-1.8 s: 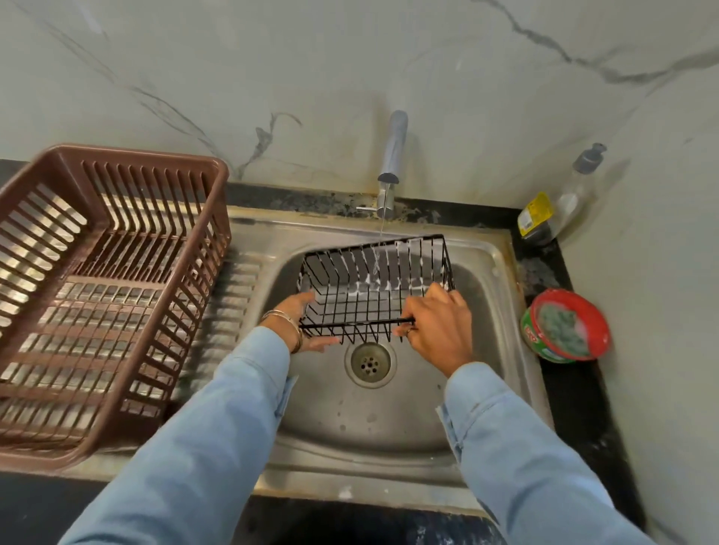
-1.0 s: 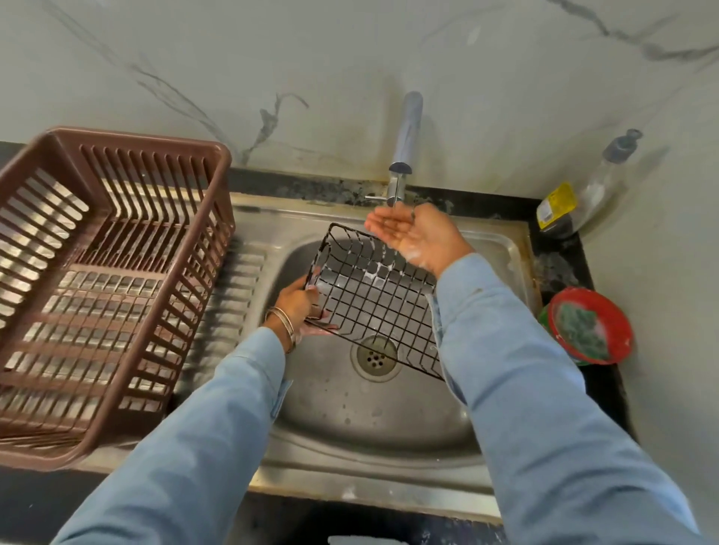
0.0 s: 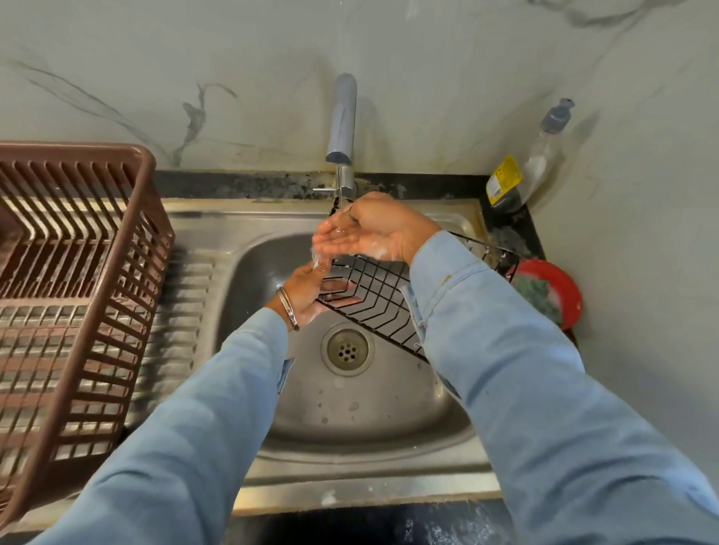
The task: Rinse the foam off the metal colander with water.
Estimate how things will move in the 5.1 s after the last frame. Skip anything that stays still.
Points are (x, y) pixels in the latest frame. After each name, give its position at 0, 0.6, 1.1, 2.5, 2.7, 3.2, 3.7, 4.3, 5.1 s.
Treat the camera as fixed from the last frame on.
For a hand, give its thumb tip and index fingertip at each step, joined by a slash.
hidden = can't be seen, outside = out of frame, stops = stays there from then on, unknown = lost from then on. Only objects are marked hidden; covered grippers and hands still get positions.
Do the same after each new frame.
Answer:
black wire metal colander basket: (402, 281) (391, 275) (390, 272) (395, 257) (391, 265) (369, 285) (359, 296) (351, 301) (336, 305)
left hand: (334, 253)/(345, 259) (321, 249)/(327, 241) (318, 254)/(329, 248) (318, 231)/(353, 260) (307, 233)/(337, 262) (285, 232)/(309, 269) (283, 238)/(280, 273) (284, 240)/(271, 273) (282, 229)/(253, 253)
right hand: (333, 231)/(321, 234) (333, 195)/(313, 192) (331, 256)/(316, 263) (343, 206)/(330, 203) (335, 208)/(321, 209) (324, 218)/(311, 215) (330, 220)/(321, 214) (335, 227)/(323, 223) (336, 222)/(321, 216)

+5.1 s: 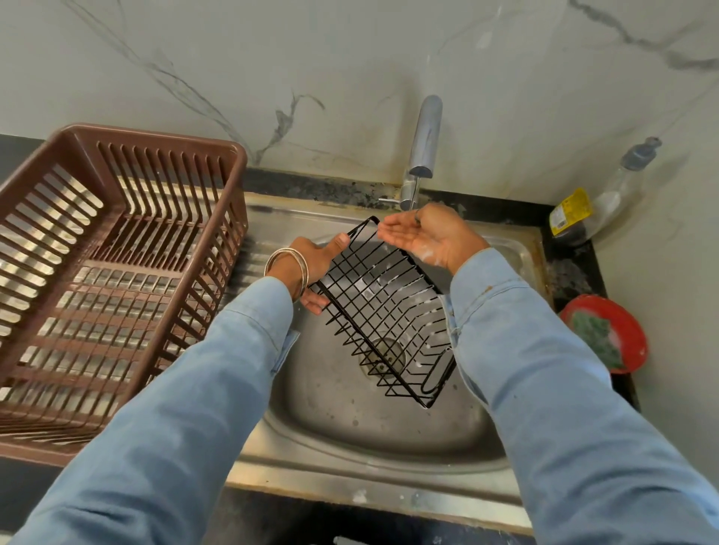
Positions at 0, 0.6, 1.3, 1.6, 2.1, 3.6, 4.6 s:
black wire metal colander basket: (389, 311) (390, 308) (391, 300) (386, 294) (386, 292) (388, 302) (360, 304)
left hand: (351, 232)/(317, 251) (355, 230)/(323, 250) (351, 224)/(327, 242) (348, 220)/(331, 234) (348, 226)/(333, 230) (354, 228)/(326, 241) (350, 225)/(310, 235)
right hand: (402, 233)/(387, 225) (404, 234)/(387, 227) (424, 240)/(395, 223) (410, 239)/(388, 226) (416, 250)/(390, 232) (422, 239)/(400, 219) (404, 224)/(388, 206)

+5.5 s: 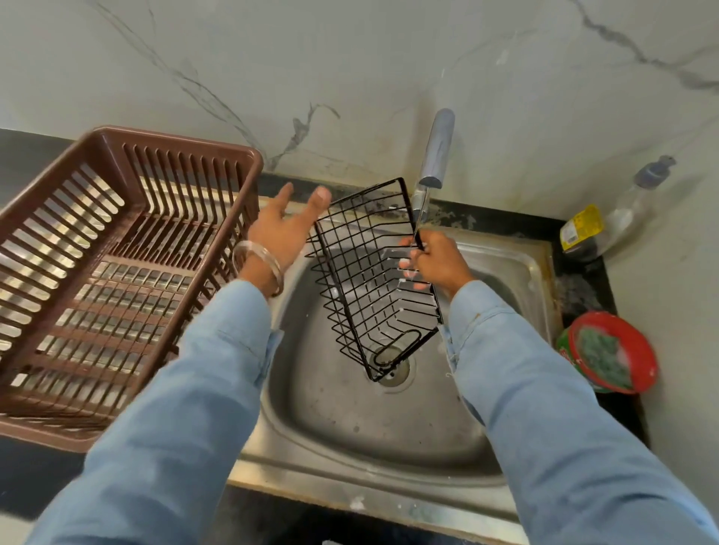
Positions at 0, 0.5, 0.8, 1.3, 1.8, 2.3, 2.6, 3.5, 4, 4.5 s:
black wire metal colander basket: (373, 279) (364, 268) (360, 274) (382, 280) (378, 278) (376, 268) (373, 264) (366, 262) (362, 258) (365, 254)
left hand: (333, 189)/(294, 183) (337, 250)/(303, 221) (335, 249)/(306, 225) (352, 255)/(328, 231) (346, 252)/(323, 228) (344, 245)/(321, 220) (341, 242)/(318, 216) (336, 236)/(309, 214) (333, 229)/(302, 205) (341, 226)/(308, 202)
right hand: (416, 251)/(400, 245) (405, 249)/(399, 241) (409, 217)/(396, 220) (413, 227)/(397, 221) (400, 235)/(382, 233) (398, 231)/(385, 225) (407, 230)/(392, 220) (403, 228)/(392, 225) (398, 232)/(385, 228) (393, 234)/(379, 232)

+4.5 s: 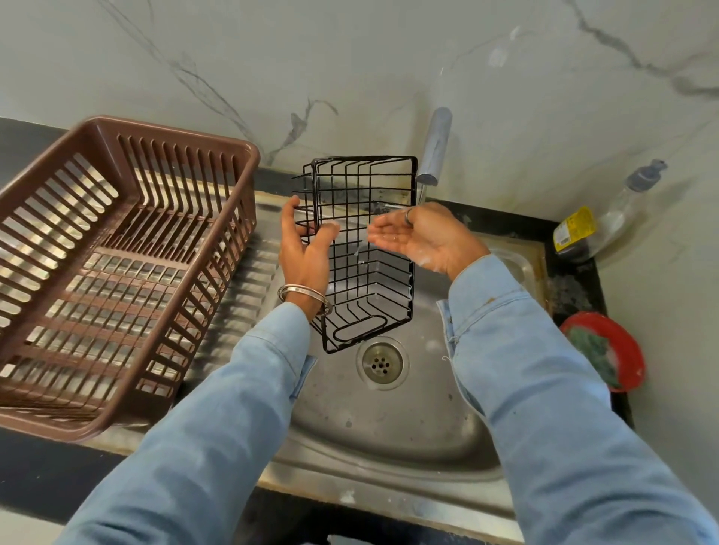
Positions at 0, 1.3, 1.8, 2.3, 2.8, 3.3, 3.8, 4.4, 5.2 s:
black wire metal colander basket: (361, 251) (349, 241) (348, 241) (363, 246) (367, 256) (363, 250) (346, 228) (324, 218) (284, 195)
left hand: (337, 222)/(304, 197) (341, 221)/(293, 187) (341, 223)/(295, 189) (334, 228)/(303, 206) (342, 230)/(309, 209) (325, 250)/(314, 226) (316, 233)/(299, 215) (310, 245)/(272, 221) (291, 247)/(289, 244)
right hand: (388, 231)/(375, 229) (411, 250)/(394, 239) (411, 262)/(393, 258) (408, 225)/(393, 221) (408, 243)/(397, 237) (399, 248)/(384, 247) (408, 219)/(399, 221) (396, 253)/(386, 251) (394, 225)/(391, 221)

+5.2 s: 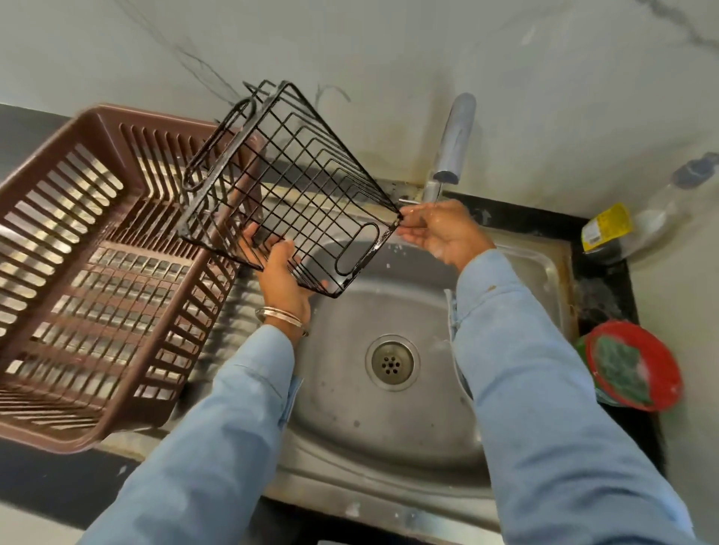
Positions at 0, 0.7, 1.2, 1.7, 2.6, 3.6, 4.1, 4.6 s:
black wire metal colander basket: (290, 191) (334, 194) (335, 188) (337, 193) (397, 287) (369, 292) (383, 299) (386, 297)
left hand: (298, 247)/(295, 244) (341, 246)/(329, 226) (333, 241)/(314, 217) (335, 238)/(323, 225) (363, 291)/(370, 320) (358, 227)/(348, 244) (378, 230)/(368, 242) (383, 237)/(380, 248)
right hand: (408, 223)/(405, 218) (402, 250)/(390, 252) (398, 254)/(387, 257) (411, 233)/(395, 235) (468, 239)/(445, 214) (391, 185)/(392, 222) (419, 216)/(404, 220) (429, 228)/(409, 225)

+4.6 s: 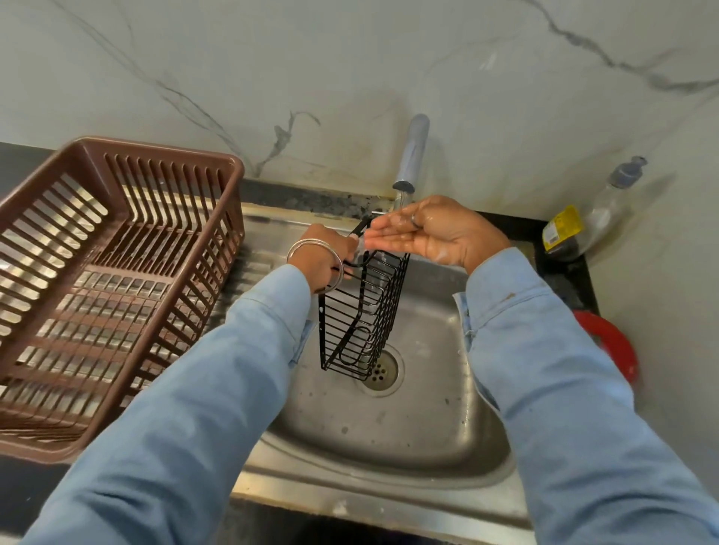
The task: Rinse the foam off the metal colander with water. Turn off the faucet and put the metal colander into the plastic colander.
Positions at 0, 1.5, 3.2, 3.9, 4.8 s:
black wire metal colander basket: (362, 301) (356, 274) (373, 292) (373, 314) (369, 303)
chrome faucet handle: (377, 212) (377, 212) (377, 212) (377, 212) (407, 210)
left hand: (356, 246)/(354, 255) (364, 232)/(330, 258) (296, 260)/(301, 276) (296, 300)/(302, 294) (299, 304)/(299, 296)
right hand: (395, 233)/(377, 232) (397, 214)/(376, 221) (451, 277)/(445, 276) (444, 284)/(454, 296) (412, 207)/(410, 190)

